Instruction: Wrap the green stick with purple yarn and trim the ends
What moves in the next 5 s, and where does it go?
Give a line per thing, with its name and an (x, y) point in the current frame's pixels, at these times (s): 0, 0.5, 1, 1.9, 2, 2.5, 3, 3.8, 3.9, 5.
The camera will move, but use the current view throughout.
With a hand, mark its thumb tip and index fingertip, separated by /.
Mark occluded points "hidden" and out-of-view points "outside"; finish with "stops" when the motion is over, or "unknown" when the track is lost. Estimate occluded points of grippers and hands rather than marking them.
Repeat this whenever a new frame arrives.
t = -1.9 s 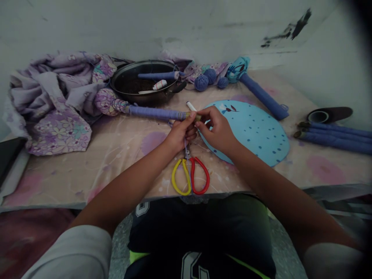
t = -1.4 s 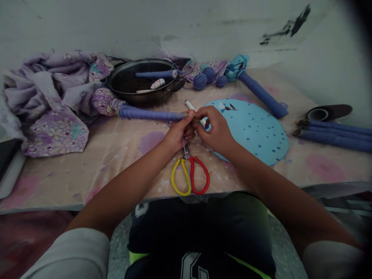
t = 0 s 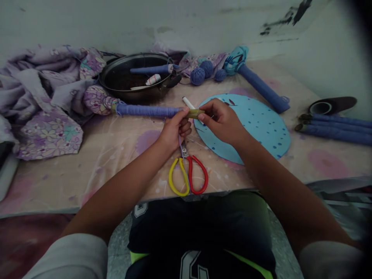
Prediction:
green stick wrapped in purple yarn: (158, 112) (159, 110) (157, 109) (160, 110) (160, 106) (162, 105) (159, 108) (158, 106) (159, 110) (156, 118)
left hand: (189, 106)/(182, 119) (191, 106)/(184, 117) (199, 111)/(190, 117) (199, 109)/(189, 119) (201, 108)/(193, 118) (190, 104)/(188, 118) (194, 105)/(186, 120) (191, 101)/(187, 117) (191, 103)/(186, 119) (197, 108)/(191, 119)
right hand: (197, 117)/(200, 113) (201, 115)/(202, 113) (197, 119)/(197, 116) (200, 116)/(202, 115) (198, 118)/(202, 115) (202, 110)/(201, 113) (208, 101)/(205, 107) (194, 120)/(199, 120) (196, 117)/(199, 116) (199, 115)/(199, 116)

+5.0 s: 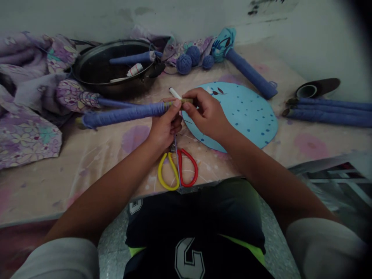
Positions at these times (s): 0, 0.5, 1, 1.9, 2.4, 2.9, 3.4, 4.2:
green stick wrapped in purple yarn: (137, 112) (136, 114) (135, 111) (132, 110) (135, 103) (132, 104) (133, 103) (134, 114)
left hand: (180, 98)/(176, 111) (180, 101)/(175, 108) (180, 103)/(176, 106) (178, 99)/(177, 108) (171, 94)/(178, 104) (180, 100)/(181, 108) stops
right hand: (183, 106)/(184, 107) (188, 94)/(185, 100) (185, 100)/(186, 104) (180, 108)/(184, 109) (179, 110)/(183, 102) (183, 103)/(183, 105) (181, 110)/(181, 101) (179, 116)/(184, 109)

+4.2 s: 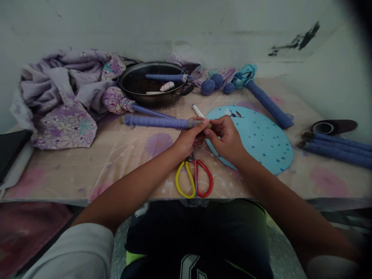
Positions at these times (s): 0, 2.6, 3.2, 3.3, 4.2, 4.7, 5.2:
green stick wrapped in purple yarn: (167, 122) (177, 110) (176, 114) (180, 114) (175, 116) (180, 118) (185, 118)
left hand: (209, 119)/(206, 125) (212, 118)/(200, 129) (210, 117)/(204, 130) (211, 118)/(204, 131) (212, 122)/(206, 125) (208, 122)/(202, 127) (215, 120)/(211, 133)
right hand: (205, 131)/(210, 125) (212, 246)/(208, 242) (207, 130)/(210, 128) (209, 131)/(212, 126) (208, 131)/(206, 126) (217, 130)/(215, 129) (213, 134)/(220, 127)

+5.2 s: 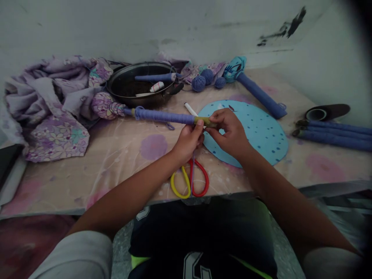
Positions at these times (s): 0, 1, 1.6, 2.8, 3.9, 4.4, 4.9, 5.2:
green stick wrapped in purple yarn: (174, 118) (166, 126) (163, 123) (161, 123) (158, 132) (159, 123) (166, 113) (163, 104)
left hand: (205, 117)/(203, 131) (204, 120)/(199, 125) (206, 120)/(201, 123) (206, 120)/(204, 123) (209, 123)/(208, 124) (209, 123)/(208, 122) (207, 120)/(200, 117) (206, 121)/(202, 118)
right hand: (205, 131)/(211, 124) (206, 125)/(207, 122) (208, 121)/(208, 127) (207, 125)/(206, 122) (206, 123)/(209, 128) (207, 122)/(205, 130) (209, 117)/(203, 131) (201, 130)/(203, 127)

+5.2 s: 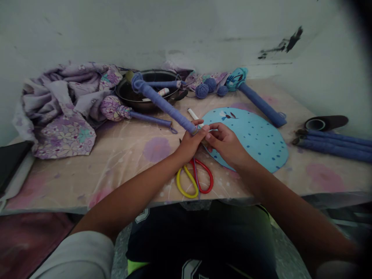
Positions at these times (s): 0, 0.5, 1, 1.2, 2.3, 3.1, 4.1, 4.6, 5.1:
green stick wrapped in purple yarn: (169, 109) (168, 126) (172, 127) (174, 127) (176, 119) (177, 123) (173, 127) (167, 132) (167, 131)
left hand: (208, 126)/(205, 123) (213, 130)/(206, 130) (208, 130)/(198, 128) (207, 129)/(197, 128) (209, 125)/(205, 134) (202, 121)/(199, 132) (208, 124)/(200, 133) (207, 128)/(201, 126) (207, 127)/(202, 126)
right hand: (204, 134)/(206, 132) (204, 139)/(204, 133) (206, 138)/(209, 134) (208, 138)/(211, 133) (207, 131)/(210, 127) (209, 131)/(213, 127) (207, 133)/(209, 127) (206, 133)/(212, 129) (207, 133)/(208, 128)

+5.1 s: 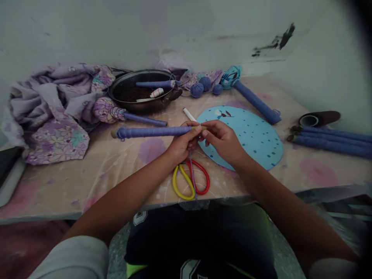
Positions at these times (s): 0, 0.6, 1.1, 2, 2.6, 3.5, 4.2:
green stick wrapped in purple yarn: (161, 132) (162, 129) (162, 128) (162, 126) (162, 127) (158, 123) (161, 126)

